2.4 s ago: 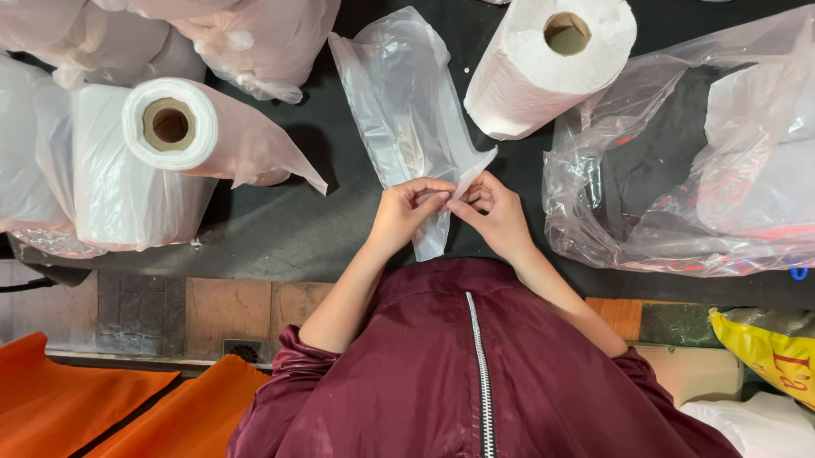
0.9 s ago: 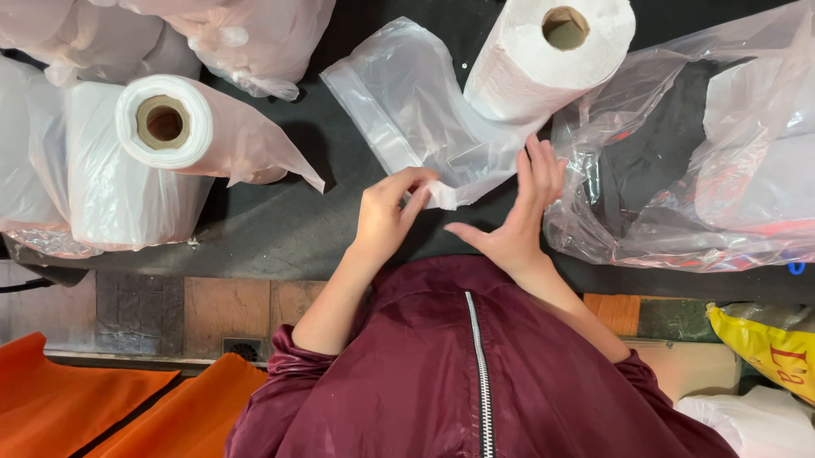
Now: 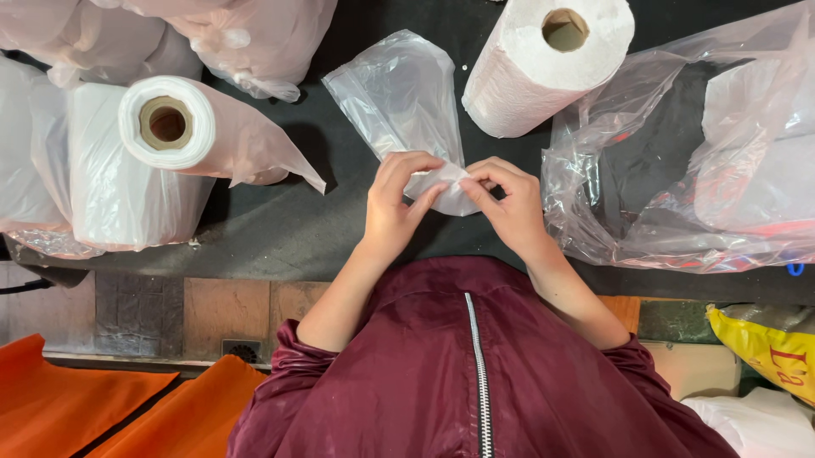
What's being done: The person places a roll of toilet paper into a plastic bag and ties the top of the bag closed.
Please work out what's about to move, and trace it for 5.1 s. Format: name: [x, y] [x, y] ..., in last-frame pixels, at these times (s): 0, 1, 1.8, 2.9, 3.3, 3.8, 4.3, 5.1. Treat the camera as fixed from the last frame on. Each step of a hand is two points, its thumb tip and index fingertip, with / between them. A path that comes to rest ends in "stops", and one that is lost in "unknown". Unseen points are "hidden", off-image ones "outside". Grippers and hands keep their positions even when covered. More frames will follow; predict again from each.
small translucent plastic bag: [405, 112] [403, 118] [401, 120] [402, 111] [423, 127] [427, 113] [425, 118] [425, 111]
left hand: [448, 182]/[440, 159] [431, 193]/[431, 202] [431, 195]/[432, 200] [431, 190]/[431, 190] [423, 214]/[416, 220] [425, 170]/[423, 141] [353, 163]/[358, 156] [426, 178]/[419, 179]
right hand: [457, 179]/[462, 186] [440, 216]/[459, 216] [443, 193]/[448, 200] [444, 193]/[448, 191] [492, 111]/[492, 117] [427, 162]/[456, 137] [509, 150]/[526, 167] [432, 174]/[442, 153]

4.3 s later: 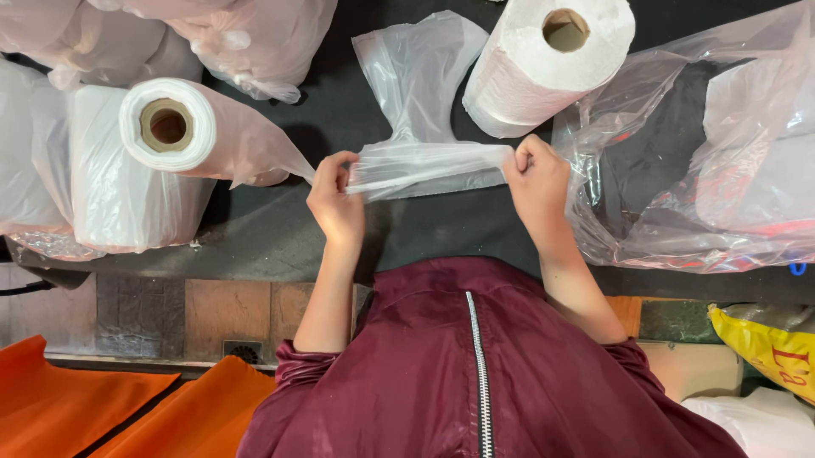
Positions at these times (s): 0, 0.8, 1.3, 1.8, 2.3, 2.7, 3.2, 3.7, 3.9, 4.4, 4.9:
small translucent plastic bag: [424, 121] [424, 114] [422, 122] [426, 131] [412, 148] [434, 160] [424, 169] [428, 176] [415, 148] [428, 160] [425, 143]
left hand: [352, 166]/[358, 159] [425, 181]/[419, 182] [367, 166]/[372, 154] [363, 175]/[363, 165] [354, 174]/[356, 162] [388, 192]/[379, 159] [354, 178]/[354, 170] [357, 164]/[345, 159] [328, 159]/[326, 149] [401, 188]/[412, 175] [388, 136]/[398, 119]
right hand: [508, 153]/[525, 169] [431, 176]/[442, 155] [480, 147]/[504, 169] [505, 148]/[497, 137] [477, 188]/[493, 186] [508, 157]/[507, 165] [493, 173]/[508, 166] [511, 178]/[497, 154] [484, 194]/[493, 173] [469, 190]/[479, 163] [396, 200]/[397, 158]

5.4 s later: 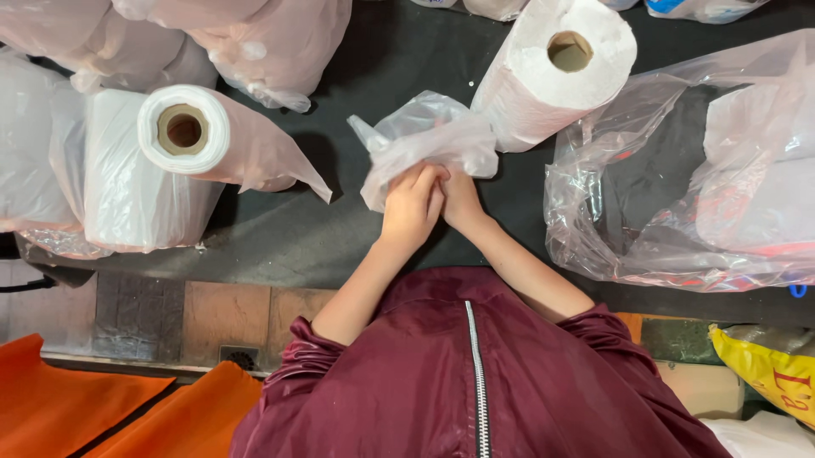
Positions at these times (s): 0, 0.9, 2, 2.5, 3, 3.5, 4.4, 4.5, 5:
small translucent plastic bag: [427, 142] [411, 152] [439, 154] [424, 152] [422, 152] [428, 141] [431, 161] [426, 160] [436, 136]
white toilet paper roll: [551, 76] [551, 76] [551, 76] [551, 76] [551, 76] [551, 76] [602, 130] [635, 154] [515, 210]
left hand: [439, 182]/[444, 178] [439, 182]/[437, 141] [475, 204]/[485, 185] [416, 157]/[405, 117] [445, 203]/[434, 147] [437, 123]/[449, 129] [397, 179]/[367, 135] [401, 175]/[381, 130] [451, 170]/[448, 150]
right hand: [429, 186]/[432, 172] [442, 190]/[449, 179] [473, 173]/[470, 149] [455, 140]/[441, 109] [416, 171]/[426, 126] [413, 191]/[425, 142] [571, 177]/[637, 134] [635, 213]/[767, 162] [577, 218]/[588, 196]

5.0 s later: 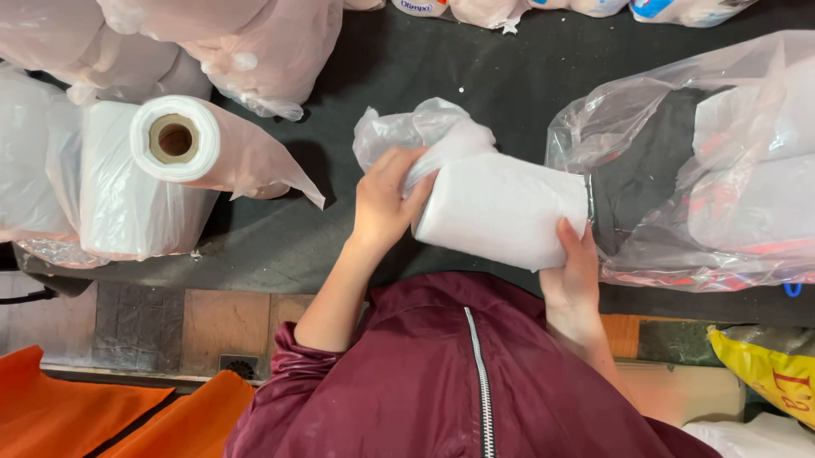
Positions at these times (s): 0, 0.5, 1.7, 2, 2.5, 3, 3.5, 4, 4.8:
small translucent plastic bag: [420, 140] [427, 138] [446, 136] [450, 130] [440, 118] [423, 114] [424, 125] [431, 111] [448, 121]
white toilet paper roll: [503, 211] [472, 181] [452, 140] [455, 128] [452, 106] [430, 115] [427, 113] [425, 100] [437, 106]
left hand: [436, 173]/[432, 153] [435, 142]/[406, 110] [434, 224]/[423, 229] [415, 216]/[406, 226] [425, 227]/[410, 234] [396, 173]/[376, 156] [444, 186]/[414, 160] [385, 154]/[385, 135] [400, 162]/[404, 146]
right hand: [563, 217]/[574, 196] [498, 227]/[548, 198] [493, 185]/[473, 182] [502, 180]/[478, 178] [496, 159]/[473, 161] [502, 174]/[503, 140] [480, 154]/[478, 143] [509, 157]/[517, 151] [530, 214]/[516, 228]

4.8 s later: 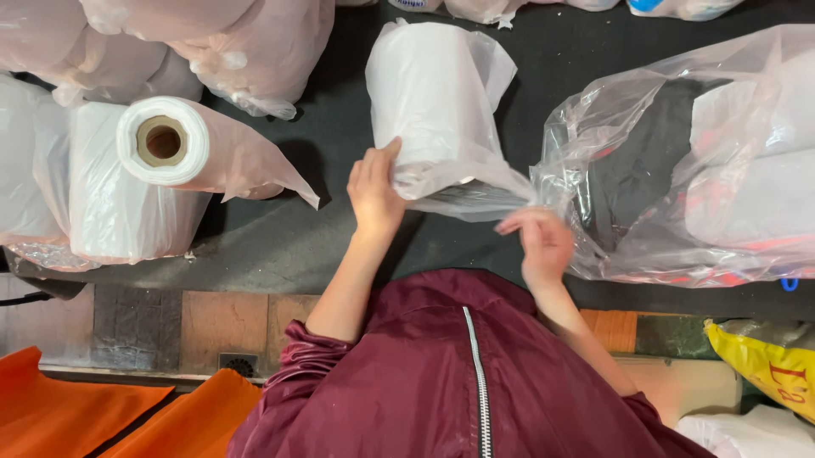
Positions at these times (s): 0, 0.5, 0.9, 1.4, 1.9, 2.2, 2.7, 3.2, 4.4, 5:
small translucent plastic bag: [442, 121] [456, 115] [468, 119] [463, 125] [440, 118] [433, 129] [420, 122] [451, 105] [478, 149] [460, 142]
white toilet paper roll: [432, 104] [451, 106] [476, 103] [465, 113] [452, 106] [433, 110] [419, 105] [449, 110] [469, 147] [459, 144]
left hand: [394, 163]/[398, 147] [431, 196]/[426, 196] [446, 214]/[436, 219] [414, 227]/[408, 229] [364, 199]/[358, 216] [365, 232]/[367, 239] [379, 212]/[391, 203] [382, 68]/[357, 86] [355, 160]/[363, 172] [408, 152]/[353, 141]
right hand: [526, 214]/[512, 228] [473, 165]/[466, 156] [520, 137]/[504, 136] [506, 162]/[487, 161] [473, 179]/[470, 166] [481, 229]/[478, 220] [490, 207]/[483, 183] [549, 86]/[573, 98] [581, 133]/[610, 127] [527, 139]/[576, 149]

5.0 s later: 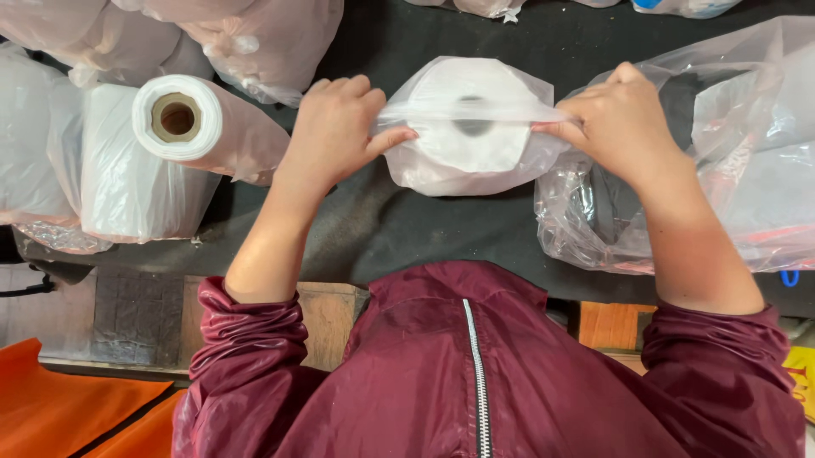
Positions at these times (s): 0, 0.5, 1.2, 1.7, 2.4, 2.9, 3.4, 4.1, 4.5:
small translucent plastic bag: [469, 127] [467, 130] [458, 145] [461, 182] [473, 181] [472, 177] [461, 169] [477, 177] [472, 175]
white toilet paper roll: [467, 130] [465, 132] [458, 150] [462, 178] [474, 183] [472, 177] [463, 169] [478, 179] [473, 176]
left hand: [417, 135]/[363, 123] [403, 124]/[380, 157] [449, 168]/[503, 88] [483, 165]/[480, 150] [476, 154]/[475, 138] [487, 164]/[486, 164] [447, 133]/[467, 160] [486, 155]/[493, 167] [468, 141]/[471, 147]
right hand: [533, 127]/[582, 138] [527, 131]/[536, 142] [471, 225]/[478, 228] [469, 137]/[480, 133] [481, 116]/[494, 126] [499, 149]/[517, 132] [463, 172]/[483, 156] [480, 169]/[488, 171] [499, 161]/[524, 165]

